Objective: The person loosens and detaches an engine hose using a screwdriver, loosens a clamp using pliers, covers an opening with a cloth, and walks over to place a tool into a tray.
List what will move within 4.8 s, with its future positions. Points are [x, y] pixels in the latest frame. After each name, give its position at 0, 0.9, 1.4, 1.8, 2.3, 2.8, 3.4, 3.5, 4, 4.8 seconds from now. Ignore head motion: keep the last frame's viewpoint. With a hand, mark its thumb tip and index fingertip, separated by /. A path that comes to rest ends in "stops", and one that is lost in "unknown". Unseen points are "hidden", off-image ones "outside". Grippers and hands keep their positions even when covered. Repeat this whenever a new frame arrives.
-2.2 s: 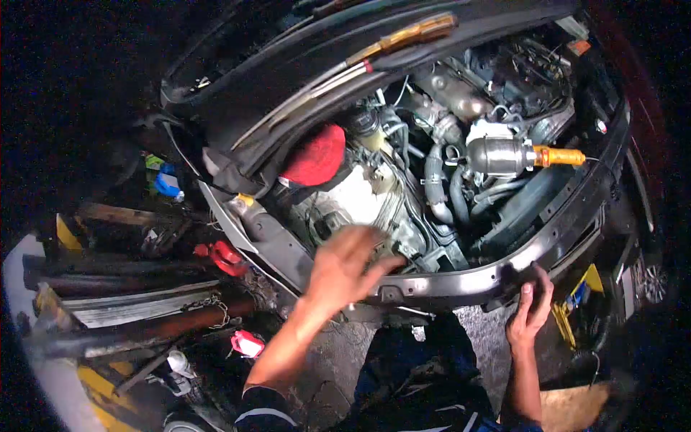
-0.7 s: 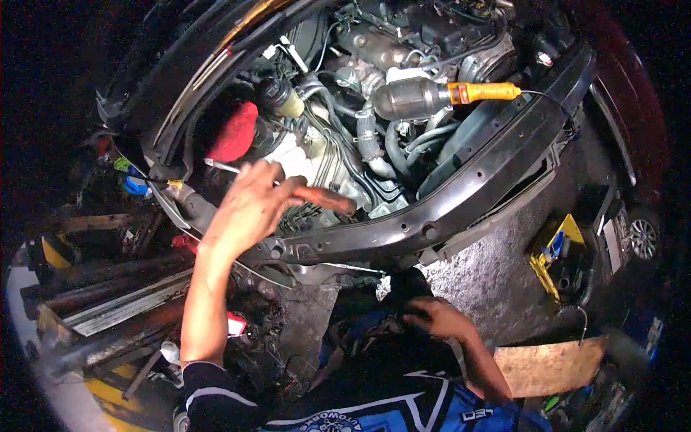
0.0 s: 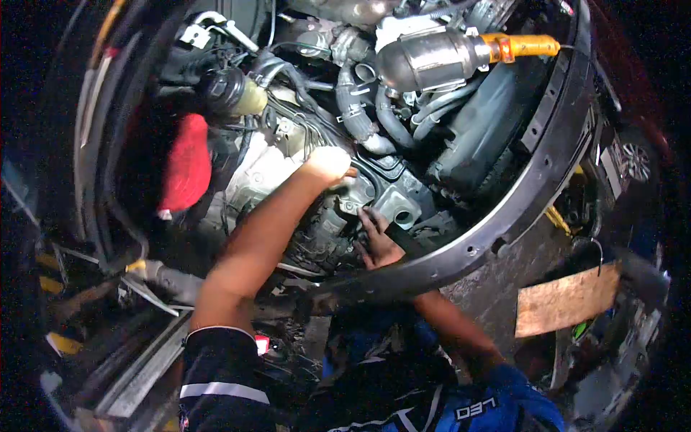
orange-handled screwdriver: [350, 172] [395, 170] [397, 172] [393, 170] [397, 165] [389, 162] [390, 162] [389, 163] [392, 159] [394, 160]
left hand: [346, 177]/[338, 171] [363, 150]/[346, 141] [362, 138]/[353, 132] [363, 138]/[351, 133] [363, 137]/[351, 131] [362, 137]/[352, 133] [362, 136]/[351, 133] [361, 136]/[351, 132] [362, 135]/[351, 133] [375, 141]/[374, 141]
right hand: [357, 247]/[362, 213] [393, 173]/[405, 173] [397, 172]/[406, 168] [396, 165]/[399, 168] [391, 157]/[396, 169] [388, 156]/[391, 172] [388, 155]/[390, 160] [388, 155]/[390, 160] [382, 146]/[386, 154] [383, 147]/[391, 148]

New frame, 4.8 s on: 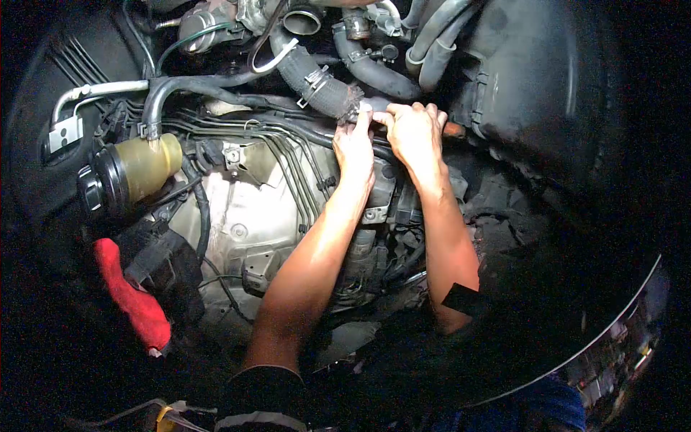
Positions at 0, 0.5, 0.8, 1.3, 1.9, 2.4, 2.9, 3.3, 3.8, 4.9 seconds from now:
orange-handled screwdriver: [402, 122] [397, 138] [394, 140] [383, 149] [379, 165] [378, 164] [388, 159] [378, 166] stops
left hand: [364, 110]/[364, 110] [361, 114]/[363, 115] [355, 115]/[362, 117] [356, 124]/[369, 129] [350, 126]/[365, 133] [367, 133]/[386, 147] [371, 126]/[384, 134] [362, 129]/[373, 137] [359, 125]/[373, 135] [355, 119]/[359, 134]
right hand: [379, 115]/[392, 111] [390, 131]/[394, 133] [383, 133]/[389, 135] [384, 162]/[377, 139] [401, 150]/[404, 128] [402, 192]/[414, 176] [407, 184]/[415, 173] [388, 192]/[398, 178] [386, 186]/[395, 178] [376, 181]/[384, 175]

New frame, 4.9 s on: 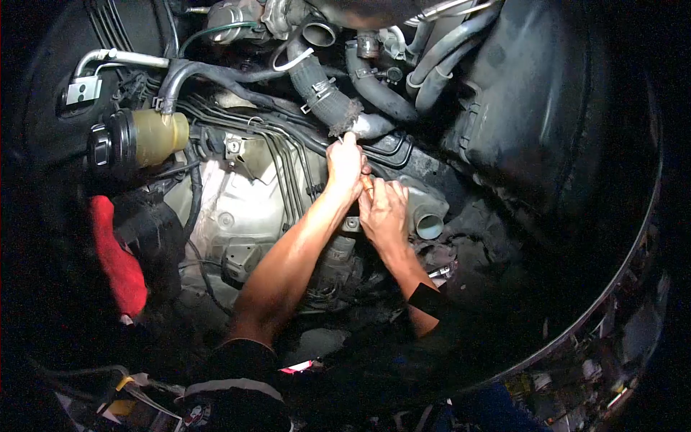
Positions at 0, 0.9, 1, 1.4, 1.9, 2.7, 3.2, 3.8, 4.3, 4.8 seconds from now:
orange-handled screwdriver: [363, 178] [362, 175] [362, 175] [364, 171] [375, 163] [385, 156] [386, 155] [392, 155] [391, 153] [390, 149]
left hand: [352, 132]/[354, 146] [357, 148]/[364, 158] [357, 147]/[363, 158] [356, 141]/[360, 152] [358, 140]/[367, 146] [370, 137]/[378, 146] [372, 135]/[382, 146] [380, 137]/[378, 154] [366, 156]/[360, 135] [364, 136]/[346, 82]
right hand: [363, 192]/[371, 187] [364, 177]/[371, 181] [364, 176]/[370, 180] [358, 176]/[371, 184] [372, 168]/[386, 173] [380, 155]/[397, 157] [382, 153]/[398, 154] [384, 151]/[401, 150] [379, 148]/[392, 147] [376, 139]/[394, 147]

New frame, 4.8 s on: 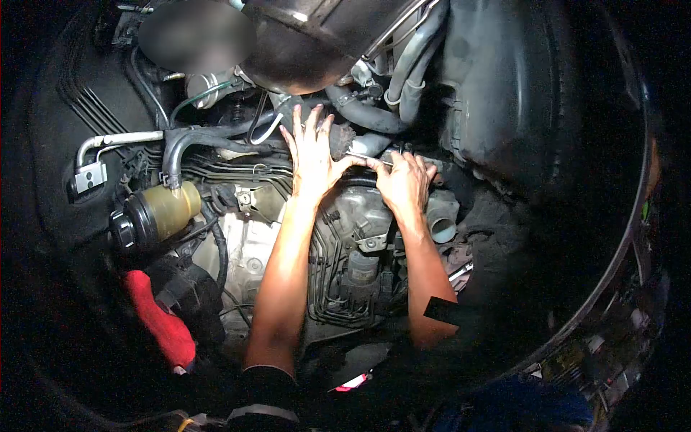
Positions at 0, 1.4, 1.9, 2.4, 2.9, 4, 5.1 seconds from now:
left hand: [361, 160]/[330, 114] [359, 155]/[333, 121] [357, 157]/[312, 115] [327, 149]/[327, 149] [356, 148]/[341, 133] [361, 144]/[346, 141] [366, 136]/[345, 133]
right hand: [373, 160]/[393, 161] [374, 159]/[392, 159] [365, 156]/[382, 157] [362, 154]/[375, 159] [363, 155]/[381, 163] [374, 155]/[393, 165] [379, 144]/[397, 156]

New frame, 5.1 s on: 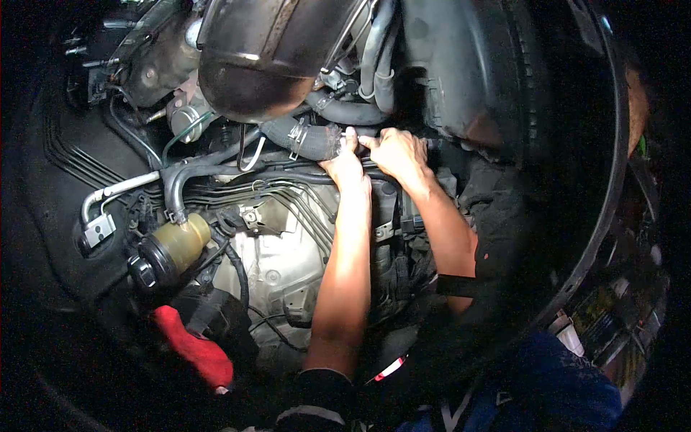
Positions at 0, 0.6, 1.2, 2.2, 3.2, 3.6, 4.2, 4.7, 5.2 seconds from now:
orange-handled screwdriver: [383, 144] [384, 139] [383, 135] [381, 136] [375, 151] [378, 178] [412, 224] [410, 231] [429, 242]
left hand: [352, 132]/[331, 133] [352, 129]/[328, 136] [349, 126]/[328, 135] [347, 131]/[329, 128] [311, 141]/[317, 138] [310, 133]/[309, 123] [310, 130]/[309, 127] stops
right hand: [365, 137]/[385, 145] [369, 139]/[388, 139] [364, 133]/[385, 138] [363, 133]/[390, 138] [382, 157]/[387, 151] [387, 198]/[390, 190] [417, 247]/[424, 225] [417, 251]/[418, 233] [438, 274]/[436, 260]

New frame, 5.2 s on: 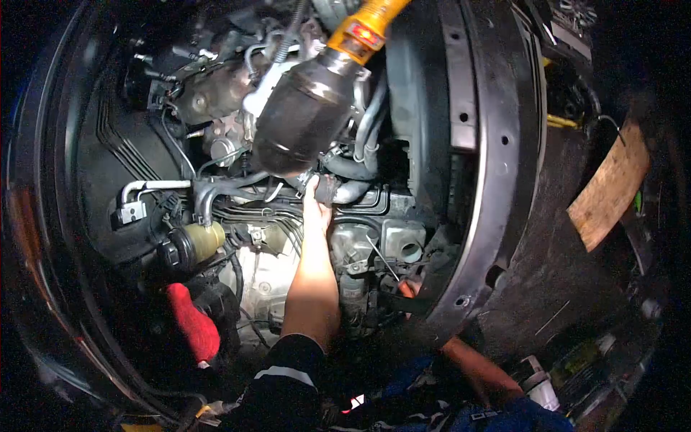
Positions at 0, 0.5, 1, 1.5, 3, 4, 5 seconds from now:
orange-handled screwdriver: [399, 282] [474, 301] [479, 296] [436, 304] [523, 363] [42, 348] [42, 348]
left hand: [316, 178]/[319, 175] [324, 203]/[319, 216] [327, 328]/[302, 305] [328, 402]/[327, 400] [332, 402]/[326, 403] [339, 401]/[329, 397] [341, 390]/[322, 387]
right hand: [402, 309]/[402, 297] [477, 319]/[484, 294] [491, 315]/[492, 305] [446, 320]/[445, 307] [525, 411]/[523, 378] unknown

